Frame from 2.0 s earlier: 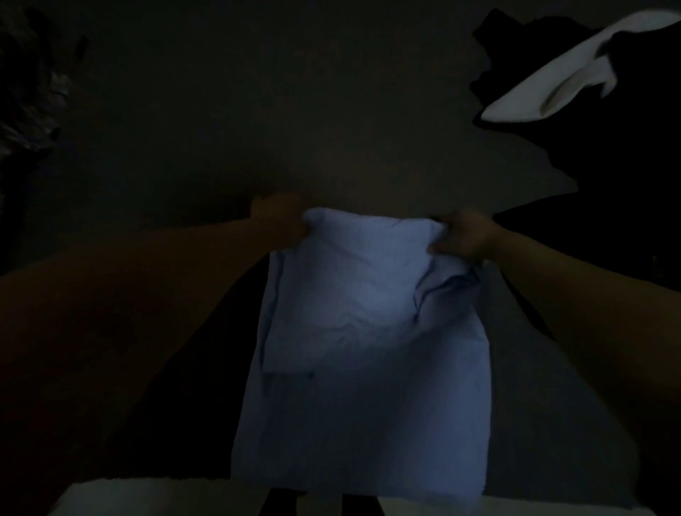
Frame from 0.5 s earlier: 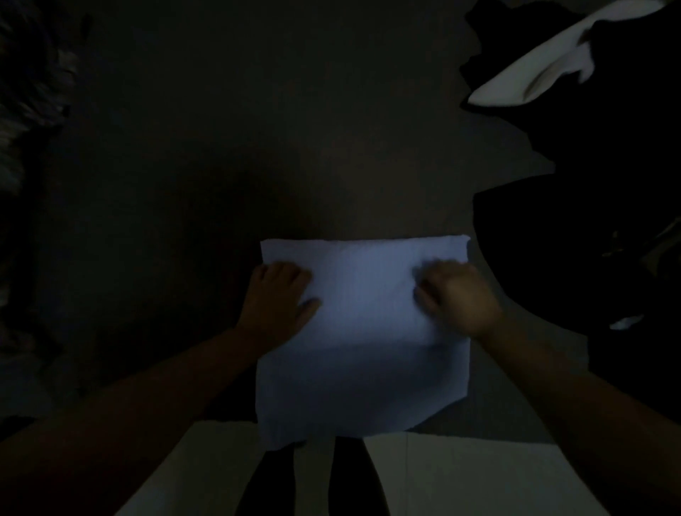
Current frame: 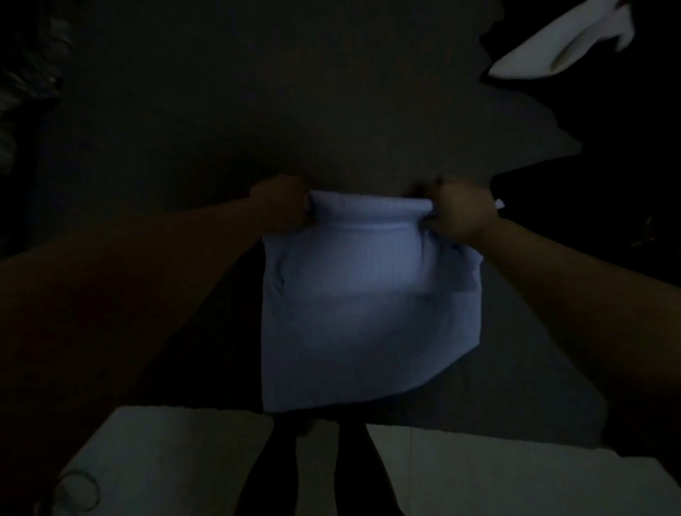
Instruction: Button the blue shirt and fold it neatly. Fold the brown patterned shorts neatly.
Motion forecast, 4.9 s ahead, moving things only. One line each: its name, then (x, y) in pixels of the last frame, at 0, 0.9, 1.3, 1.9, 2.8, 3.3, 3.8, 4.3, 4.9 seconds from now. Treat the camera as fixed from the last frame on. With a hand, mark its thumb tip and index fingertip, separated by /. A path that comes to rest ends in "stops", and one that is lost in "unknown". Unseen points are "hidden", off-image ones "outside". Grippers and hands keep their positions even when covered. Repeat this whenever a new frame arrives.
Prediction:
light blue shirt: (370, 298) (377, 304) (370, 309) (226, 150) (220, 163) (200, 156) stops
left hand: (311, 213)/(301, 198) (294, 334)/(291, 312) (308, 274)/(278, 283) (140, 209)/(168, 220) (198, 258)/(205, 262) (349, 310)/(339, 274) (482, 354)/(453, 337) (456, 311)/(452, 316) (589, 328)/(567, 326)
right hand: (425, 221)/(418, 193) (442, 320)/(448, 304) (417, 286)/(457, 282) (211, 51)/outside (212, 215)/(240, 180) (490, 298)/(522, 281) (550, 295)/(566, 262) (564, 288)/(555, 281) outside

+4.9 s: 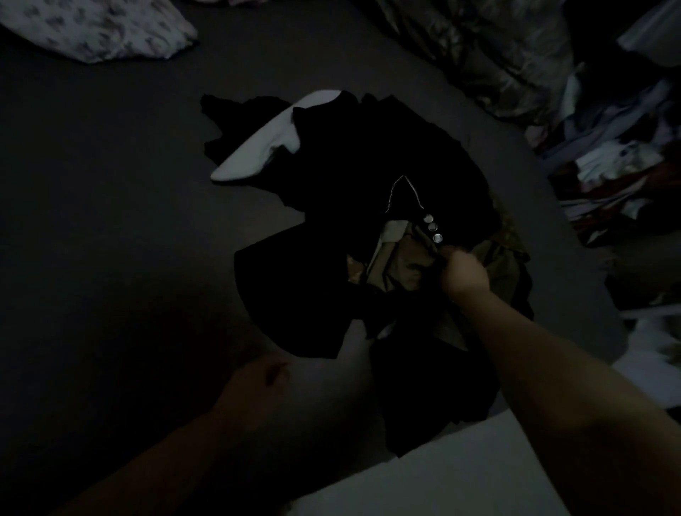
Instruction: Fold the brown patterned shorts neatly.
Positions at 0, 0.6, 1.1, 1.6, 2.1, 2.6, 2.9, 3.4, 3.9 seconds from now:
brown patterned shorts: (431, 266) (335, 317) (250, 332) (150, 379) (121, 399) (102, 444) (134, 450) (136, 429) (152, 435)
left hand: (297, 366)/(296, 367) (239, 359)/(249, 348) (136, 440)/(138, 435) (85, 414)/(104, 403) (57, 401)/(78, 410) (10, 493)/(24, 496) outside outside/(139, 479) outside/(145, 503)
right hand: (446, 266)/(440, 257) (241, 423)/(239, 423) (227, 329)/(225, 316) (153, 384)/(161, 384) (112, 403)/(110, 407) (108, 429)/(117, 440) (251, 435)/(266, 439) (128, 450)/(124, 438) (172, 481)/(190, 460)

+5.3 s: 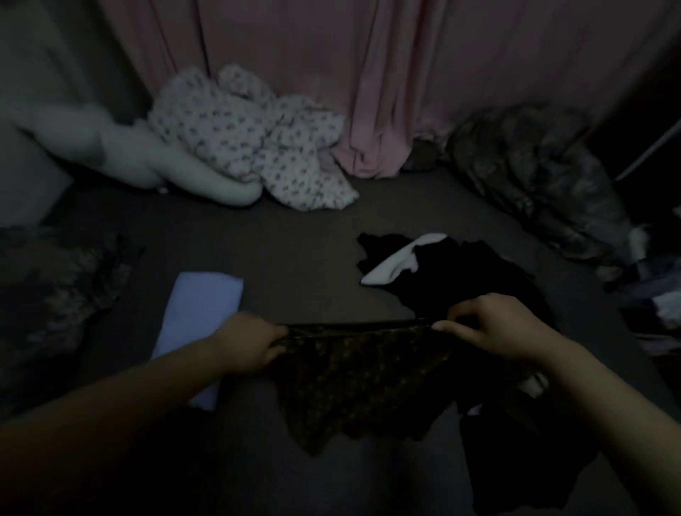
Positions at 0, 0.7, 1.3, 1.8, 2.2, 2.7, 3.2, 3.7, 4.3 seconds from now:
brown patterned shorts: (362, 378) (398, 290) (412, 279) (420, 298) (430, 293) (413, 270) (389, 291) (440, 295) (381, 303)
left hand: (292, 346)/(282, 338) (290, 180)/(281, 169) (501, 16)/(470, 60) (346, 136)/(290, 188) (317, 155)/(296, 163) (317, 156)/(287, 160) (321, 195)/(290, 186) (377, 214)/(367, 229) (315, 139)/(314, 158)
right hand: (436, 327)/(447, 334) (601, 145)/(587, 158) (479, 85)/(453, 79) (610, 22)/(581, 97) (589, 146)/(640, 162) (572, 170)/(585, 187) (494, 140)/(541, 156) (507, 134)/(540, 158) (524, 228)/(529, 223)

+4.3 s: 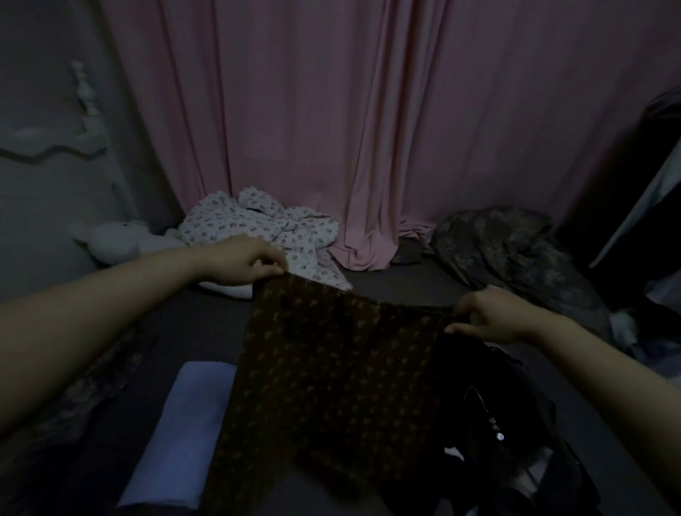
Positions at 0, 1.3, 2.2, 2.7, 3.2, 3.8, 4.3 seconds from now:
brown patterned shorts: (335, 388) (322, 345) hidden hidden (302, 498) (286, 495) (277, 501)
left hand: (286, 270)/(287, 279) (250, 282)/(246, 283) unknown
right hand: (444, 326)/(453, 321) (402, 291)/(401, 288) unknown

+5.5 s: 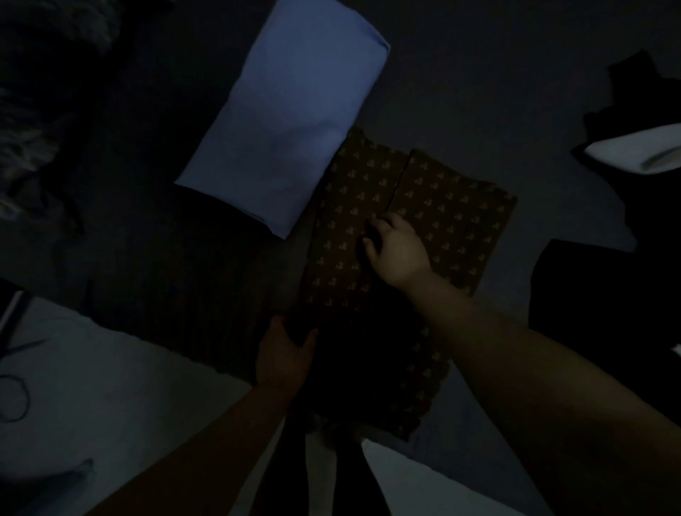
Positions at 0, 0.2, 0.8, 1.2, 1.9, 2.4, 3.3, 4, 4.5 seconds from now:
brown patterned shorts: (388, 293) (391, 284) (435, 279) (432, 289) (423, 294) (464, 258) (433, 300) (442, 275) (463, 217)
left hand: (314, 327)/(288, 313) (324, 328)/(307, 296) (437, 399)/(417, 326) (428, 415)/(417, 371) (372, 377)/(353, 361) (405, 262)/(415, 294) (372, 354)/(372, 350) (408, 271)/(356, 265) (444, 186)/(428, 186)
right hand: (364, 235)/(370, 218) (323, 213)/(358, 193) (478, 174)/(468, 183) (452, 267)/(471, 258) (391, 452)/(382, 397) (474, 298)/(469, 280) (474, 387)/(469, 375) (482, 298)/(475, 314) (498, 213)/(498, 208)

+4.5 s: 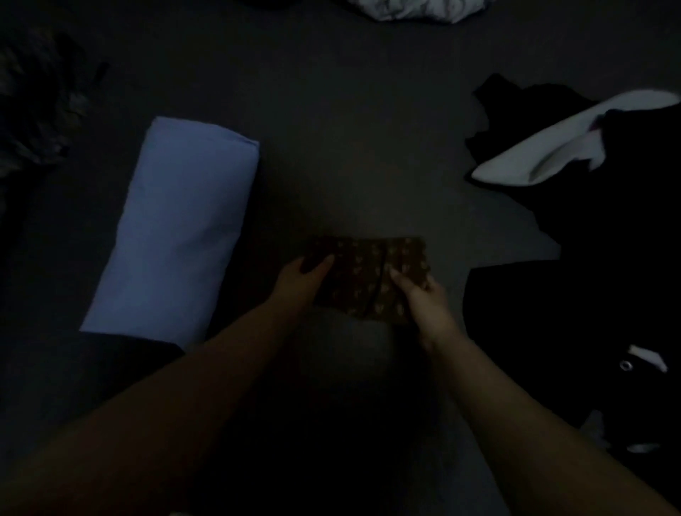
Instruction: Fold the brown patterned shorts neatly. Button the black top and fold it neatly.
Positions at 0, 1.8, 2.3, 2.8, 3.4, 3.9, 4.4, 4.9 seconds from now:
brown patterned shorts: (366, 279) (343, 170) stops
black garment with silver buttons and zipper: (633, 218) outside (546, 276) (381, 364) (367, 503) (360, 414) (361, 385) (358, 387)
right hand: (391, 270)/(394, 261) outside (488, 399)/(481, 396) outside outside/(285, 486) (443, 411)/(437, 342) (374, 347)/(364, 338) (354, 333)/(353, 325)

